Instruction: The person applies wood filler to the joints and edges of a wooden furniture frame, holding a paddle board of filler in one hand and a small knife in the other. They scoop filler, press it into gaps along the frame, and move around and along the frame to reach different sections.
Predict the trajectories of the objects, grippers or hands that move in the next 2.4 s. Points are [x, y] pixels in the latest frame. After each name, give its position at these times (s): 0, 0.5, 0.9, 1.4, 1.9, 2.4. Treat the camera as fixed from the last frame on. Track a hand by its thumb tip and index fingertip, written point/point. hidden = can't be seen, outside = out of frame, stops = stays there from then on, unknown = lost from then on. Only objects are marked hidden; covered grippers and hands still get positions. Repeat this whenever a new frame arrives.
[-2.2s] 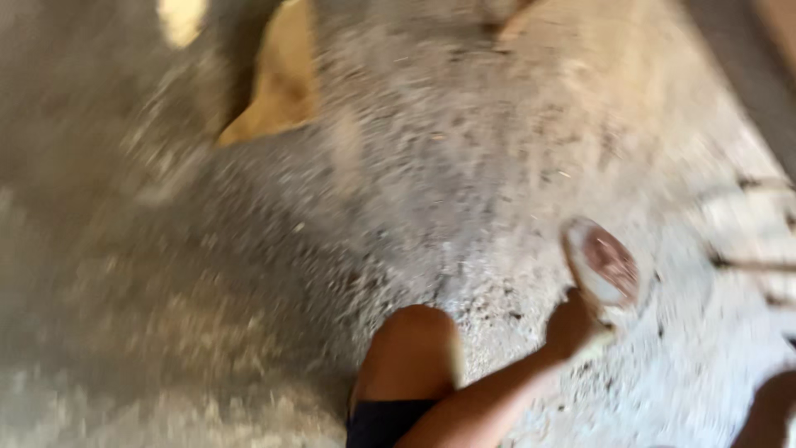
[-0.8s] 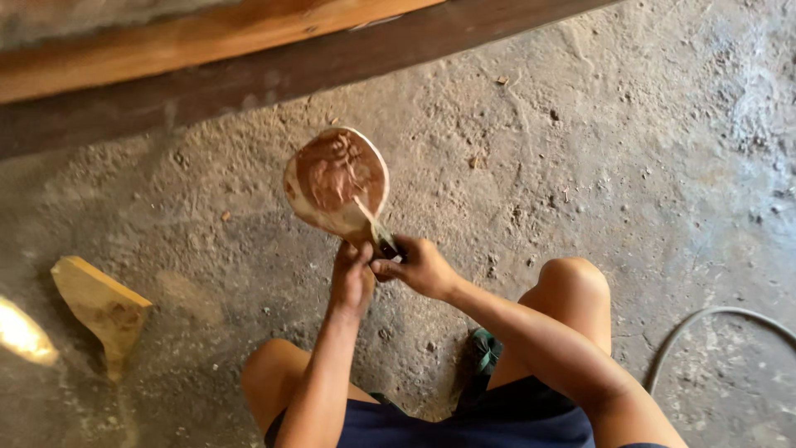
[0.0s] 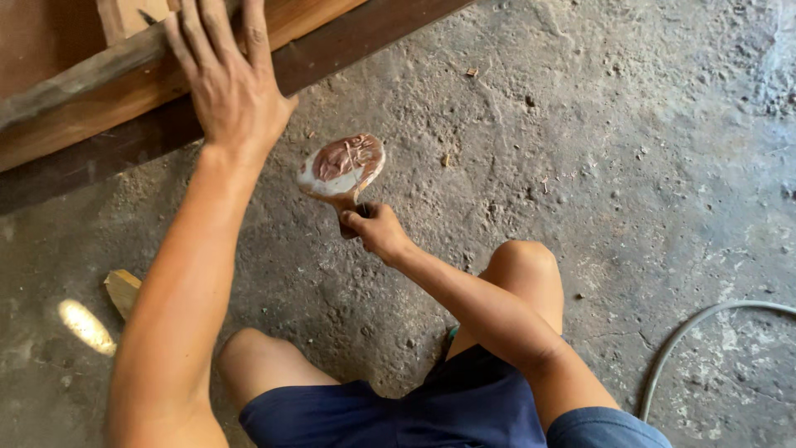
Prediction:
wooden paddle with pink filler: [342, 169] [352, 162] [369, 155] [371, 154] [382, 151] [383, 152]
small knife with dark handle: [357, 197] [369, 192] [383, 187] [384, 181] [395, 181] [390, 179]
right hand: [335, 206]/[337, 215] [348, 207]/[353, 218] [363, 199]/[364, 209] [369, 202]/[371, 210] [379, 197]/[379, 206] [379, 203]/[381, 212]

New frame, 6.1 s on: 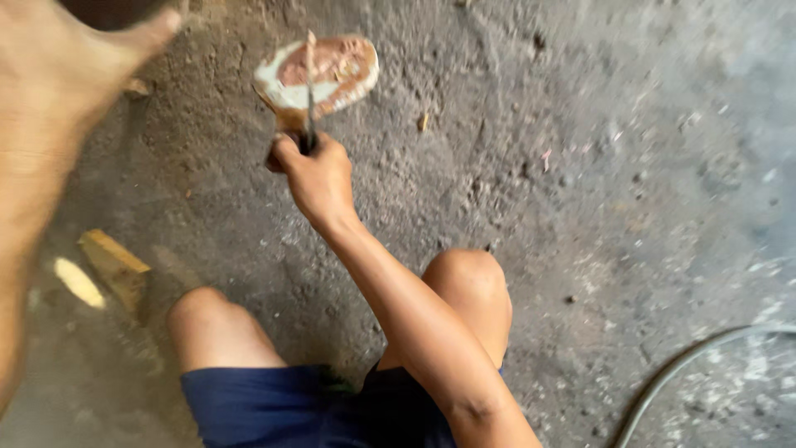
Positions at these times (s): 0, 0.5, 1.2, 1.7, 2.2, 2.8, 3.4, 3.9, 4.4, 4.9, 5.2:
wooden paddle with pink filler: [316, 77] [296, 61] [356, 39] [321, 44] [318, 42] [336, 36] [346, 31] [364, 25] [373, 25] [361, 40] [370, 43]
small knife with dark handle: [310, 109] [271, 92] [359, 86] [347, 73] [344, 69] [358, 51] [369, 46] [386, 40] [394, 44] [388, 55] [396, 55]
right hand: [282, 134]/[280, 152] [244, 124]/[250, 141] [331, 92]/[327, 107] [309, 82]/[311, 93] [309, 75]/[310, 86] [326, 67]/[329, 85] [332, 62]/[333, 78] [347, 53]/[349, 74] [354, 55]/[355, 73] [348, 66]/[350, 85] [357, 67]/[359, 84]

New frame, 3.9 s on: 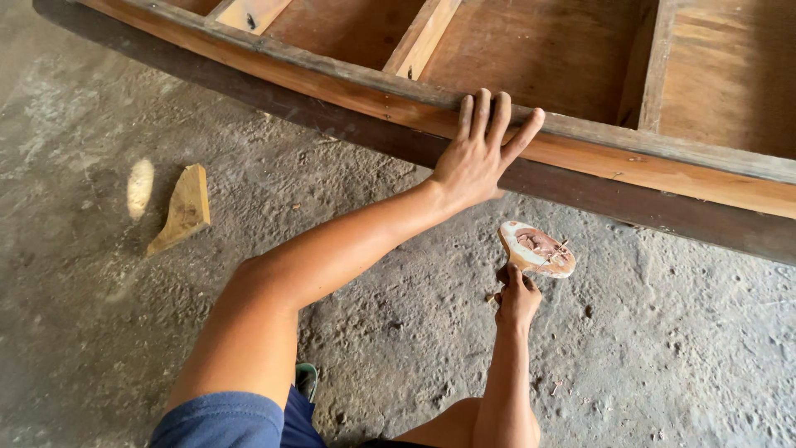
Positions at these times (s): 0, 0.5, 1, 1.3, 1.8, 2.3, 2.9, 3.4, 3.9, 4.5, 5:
wooden paddle with pink filler: [536, 250] [541, 254] [535, 258] [539, 263] [545, 266] [547, 269] [553, 268] [563, 272] [568, 276] [682, 349] [493, 313]
small knife with dark handle: [541, 265] [545, 271] [543, 275] [548, 279] [554, 281] [555, 285] [553, 290] [552, 294] [557, 291] [628, 358] [451, 352]
left hand: [506, 199]/[548, 100] [510, 201]/[548, 102] [509, 172]/[556, 101] [510, 185]/[555, 105] [518, 149]/[563, 99] [512, 148]/[561, 96] [534, 156]/[565, 96] [497, 206]/[531, 121] [483, 199]/[508, 123] [514, 220]/[526, 140] [433, 333]/[441, 351]
right hand: [516, 253]/[505, 260] [520, 257]/[509, 263] [517, 261]/[507, 268] [522, 266]/[513, 272] [526, 270]/[513, 281] [527, 268]/[517, 278] [535, 271]/[520, 285] [536, 279]/[521, 283] [535, 284]/[522, 290] [601, 333]/[589, 329] [410, 345]/[423, 340]

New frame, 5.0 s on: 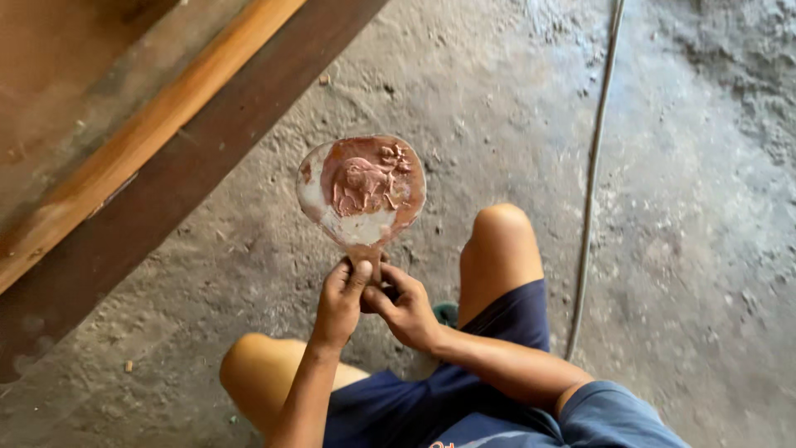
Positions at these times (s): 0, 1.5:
wooden paddle with pink filler: [362, 194] [478, 52]
small knife with dark handle: [384, 251] [567, 33]
left hand: [362, 263]/[377, 258] [500, 118]/[490, 130]
right hand: [365, 291]/[363, 274] [584, 44]/[574, 28]

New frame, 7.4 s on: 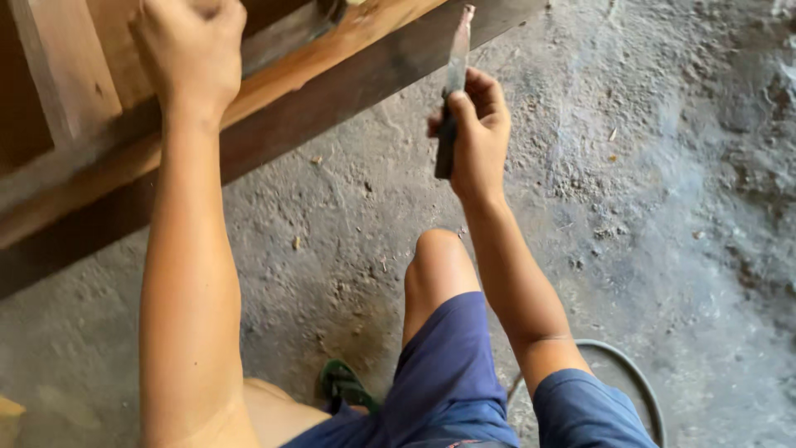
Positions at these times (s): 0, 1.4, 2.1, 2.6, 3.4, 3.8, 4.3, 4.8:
small knife with dark handle: [454, 90] [452, 19] [430, 27] [437, 24] [436, 16] [426, 32] [396, 20] [414, 47]
left hand: outside [257, 18]/[225, 16] [235, 11]/[199, 12] [231, 13]/[193, 17] [227, 13]/[186, 12] [226, 15]/[186, 16] [227, 17]/[188, 18] [233, 17]/[195, 13]
right hand: [457, 93]/[460, 71] [437, 35]/outside [416, 51]/[434, 17] [428, 41]/[450, 2] [409, 42]/[442, 7] [407, 52]/[438, 22] [365, 33]/[402, 4] [404, 51]/[430, 27]

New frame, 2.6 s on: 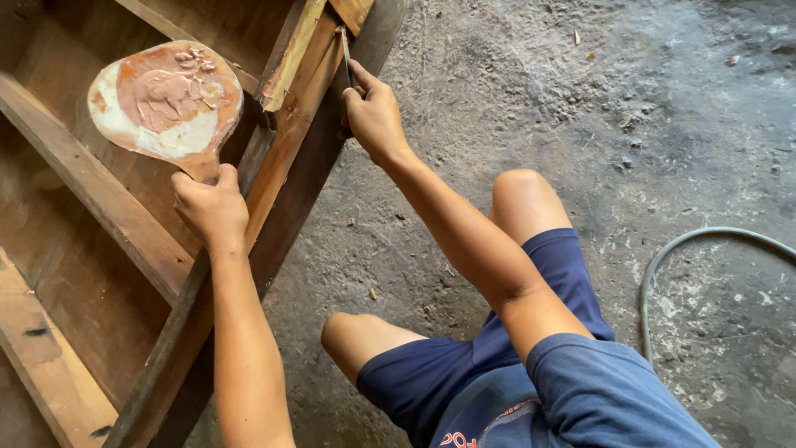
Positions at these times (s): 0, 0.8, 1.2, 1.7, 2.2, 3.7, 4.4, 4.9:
wooden paddle with pink filler: [167, 103] [167, 104] [168, 105] [168, 105] [170, 106] [172, 109] [187, 113] [184, 119]
small knife with dark handle: [348, 75] [342, 71] [346, 85] [320, 93] [344, 100] [318, 108] [419, 151] [425, 159]
left hand: [223, 163]/[205, 181] [222, 164]/[200, 180] [222, 166]/[202, 183] [223, 167]/[204, 183] [226, 164]/[205, 178] [229, 165]/[209, 178] [226, 155]/[223, 163] [224, 155]/[218, 163]
right hand: [349, 90]/[348, 55] [335, 100]/[343, 63] [341, 107]/[351, 72] [305, 116]/[319, 80] [338, 108]/[347, 79] [309, 127]/[318, 101] [449, 150]/[399, 161] [448, 154]/[409, 164]

